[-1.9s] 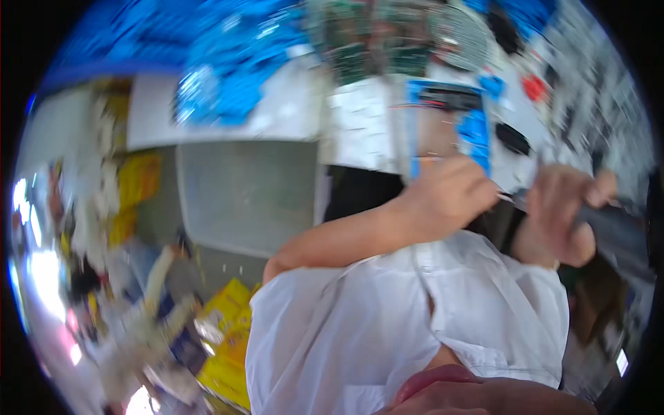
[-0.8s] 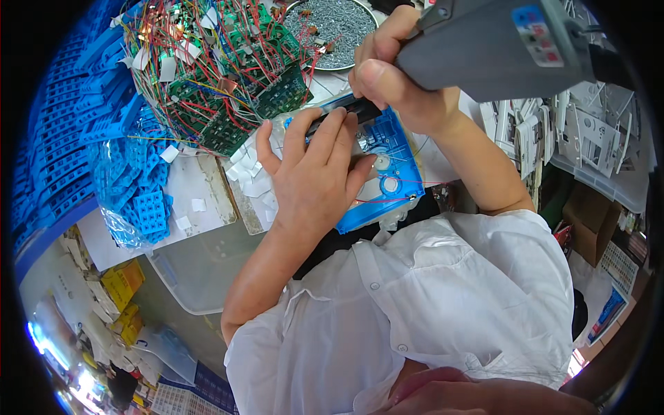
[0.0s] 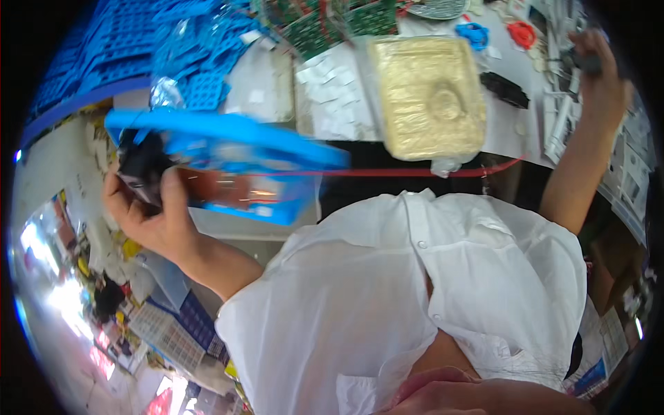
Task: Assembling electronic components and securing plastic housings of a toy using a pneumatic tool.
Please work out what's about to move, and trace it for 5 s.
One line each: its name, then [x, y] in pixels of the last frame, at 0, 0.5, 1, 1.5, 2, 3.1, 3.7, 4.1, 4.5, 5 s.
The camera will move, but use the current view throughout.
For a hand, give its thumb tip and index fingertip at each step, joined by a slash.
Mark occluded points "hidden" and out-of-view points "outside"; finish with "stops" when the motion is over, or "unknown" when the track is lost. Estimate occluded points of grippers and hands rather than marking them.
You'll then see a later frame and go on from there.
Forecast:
gray powered screwdriver: [586, 62] [597, 78] hidden hidden hidden hidden hidden hidden hidden hidden
blue toy panel assembly with circuit board and wires: [228, 168] [313, 163] [304, 159] [292, 153] [276, 145] stops
white printed faceplate: hidden hidden hidden hidden hidden [590, 45] [605, 102] [503, 153] [438, 129] [449, 142]
left hand: [176, 168]/[140, 156] [294, 182]/[296, 193] [321, 136]/[313, 139] [398, 161]/[437, 133] [408, 140]/[421, 114] [418, 121]/[423, 109] [417, 125]/[426, 108] [448, 117]/[449, 80] [399, 120]/[389, 62] [419, 136]/[410, 69]

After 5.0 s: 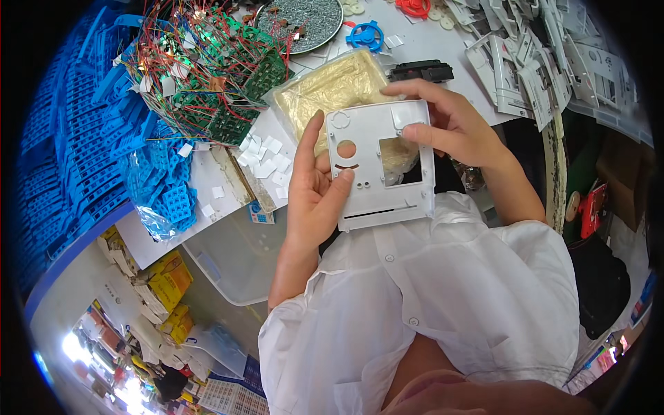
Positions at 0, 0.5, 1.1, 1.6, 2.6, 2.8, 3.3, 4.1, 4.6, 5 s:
white printed faceplate: [380, 164] outside hidden hidden hidden hidden hidden hidden hidden hidden
blue round plastic dial: hidden hidden hidden outside [361, 120] [361, 116] [369, 129] [367, 122] stops
left hand: [349, 174]/[314, 115] [272, 154]/[258, 123] [353, 155]/[350, 134] [349, 157]/[349, 140] [350, 155]/[351, 134] [352, 150]/[358, 126] [353, 156]/[357, 131] [359, 164]/[362, 131] [357, 167]/[361, 133] [81, 90]/[71, 93]
right hand: [406, 133]/[385, 91] outside outside outside [380, 137]/[384, 124] [377, 135]/[383, 126] [383, 122]/[371, 112] [439, 50]/[437, 33] unknown

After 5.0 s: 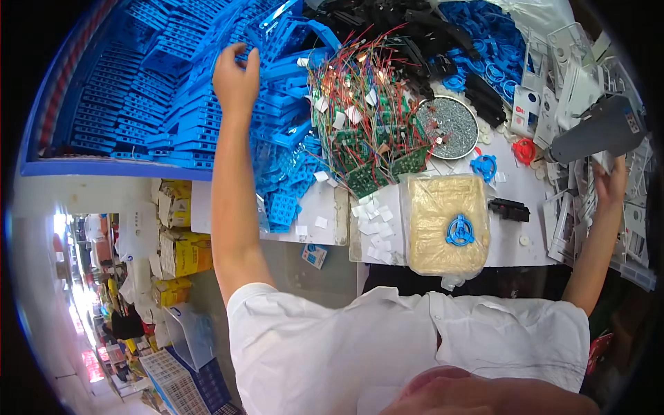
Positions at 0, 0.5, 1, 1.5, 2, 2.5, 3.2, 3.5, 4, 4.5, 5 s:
white printed faceplate: [593, 140] [606, 185] [482, 197] [405, 257] [412, 256] [429, 218] [391, 235] [399, 250] [404, 262] [392, 266] [404, 271]
blue toy housing frame: hidden [198, 13] [418, 234] [366, 286] [410, 264] [424, 230] [406, 229] [432, 242] [426, 241] [419, 239] [417, 244]
left hand: [257, 53]/[244, 46] [190, 23]/[197, 23] [387, 294]/[382, 274] [380, 211]/[396, 199] [399, 212]/[432, 195] [343, 187]/[399, 181] [380, 252]/[387, 205] [390, 264]/[379, 211] [384, 273]/[389, 233] [378, 275]/[384, 240] [377, 278]/[386, 249]
right hand: [609, 141]/[602, 131] [619, 229]/[612, 213] [489, 216]/[478, 180] [445, 296]/[430, 288] [461, 266]/[458, 224] [468, 224]/[462, 198] [452, 210]/[457, 151] [460, 239]/[449, 208] [454, 241]/[444, 210] [442, 256]/[438, 219] [426, 278]/[433, 226]

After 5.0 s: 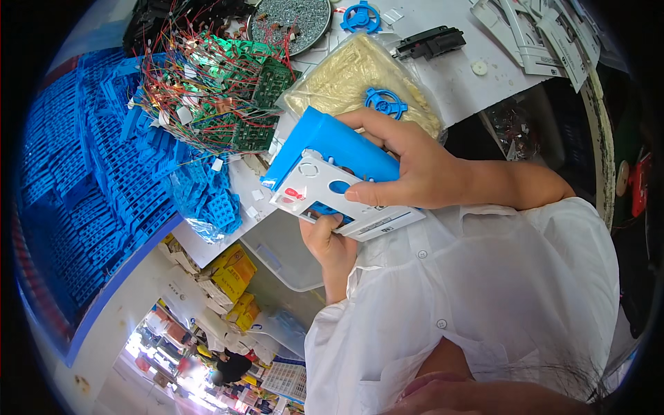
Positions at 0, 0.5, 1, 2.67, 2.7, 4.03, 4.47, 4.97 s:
white printed faceplate: [342, 199] [347, 203] [345, 184] [374, 144] [373, 142] [358, 110] stops
blue toy housing frame: [337, 161] [336, 165] [344, 162] [377, 146] [376, 144] [361, 112] stops
left hand: [330, 217]/[321, 181] [332, 226]/[310, 191] [304, 209]/[305, 187] [347, 171]/[310, 137] [346, 168]/[305, 135] [336, 136]/[297, 113] [369, 152]/[363, 126] [372, 157]/[363, 126]
right hand: [353, 203]/[328, 135] [355, 194]/[327, 139] [360, 164]/[336, 117] [427, 125]/[407, 69] [427, 121]/[406, 65] [411, 89]/[380, 71] [404, 100]/[380, 82] [434, 124]/[406, 103]

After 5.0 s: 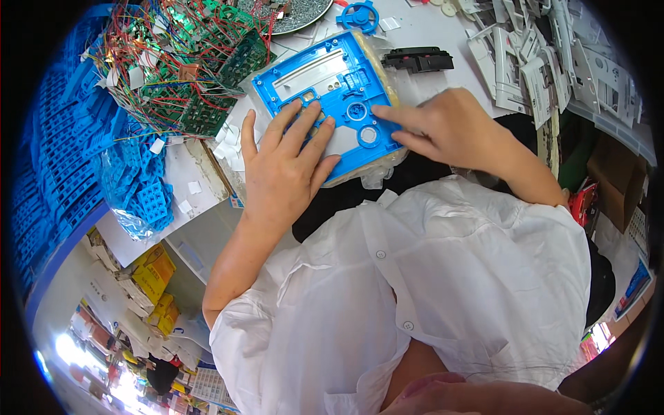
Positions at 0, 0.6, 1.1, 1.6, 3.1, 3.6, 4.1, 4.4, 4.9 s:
gray powered screwdriver: hidden hidden hidden hidden hidden hidden hidden [521, 12] [533, 79]
left hand: [330, 159]/[329, 125] [334, 138]/[339, 113] [341, 148]/[345, 131] [342, 150]/[345, 125] [344, 156]/[354, 118] [345, 125]/[349, 98] outside [356, 51]/[345, 49] [362, 125]/[363, 123]
right hand: [402, 135]/[380, 109] [444, 33]/[436, 19] outside [375, 109]/[383, 105] [384, 136]/[366, 111] [488, 30]/outside unknown

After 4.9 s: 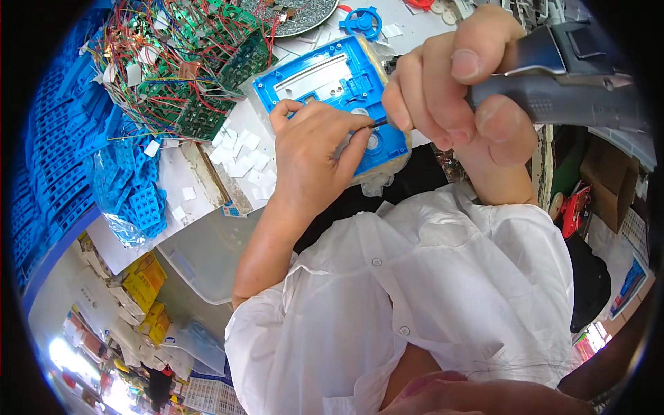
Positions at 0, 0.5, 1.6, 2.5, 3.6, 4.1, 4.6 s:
gray powered screwdriver: [555, 88] [521, 71] outside hidden hidden hidden outside
blue number keypad: hidden hidden hidden [254, 131] [308, 123] [306, 125] [307, 120]
left hand: [364, 131]/[366, 129] [363, 140]/[352, 121] [171, 203]/[160, 202] [204, 159]/[222, 145] [300, 163]/[302, 152] [300, 166]/[303, 150] [243, 117]/[236, 103]
right hand: [536, 143]/[479, 56] [426, 109]/[401, 67] unknown

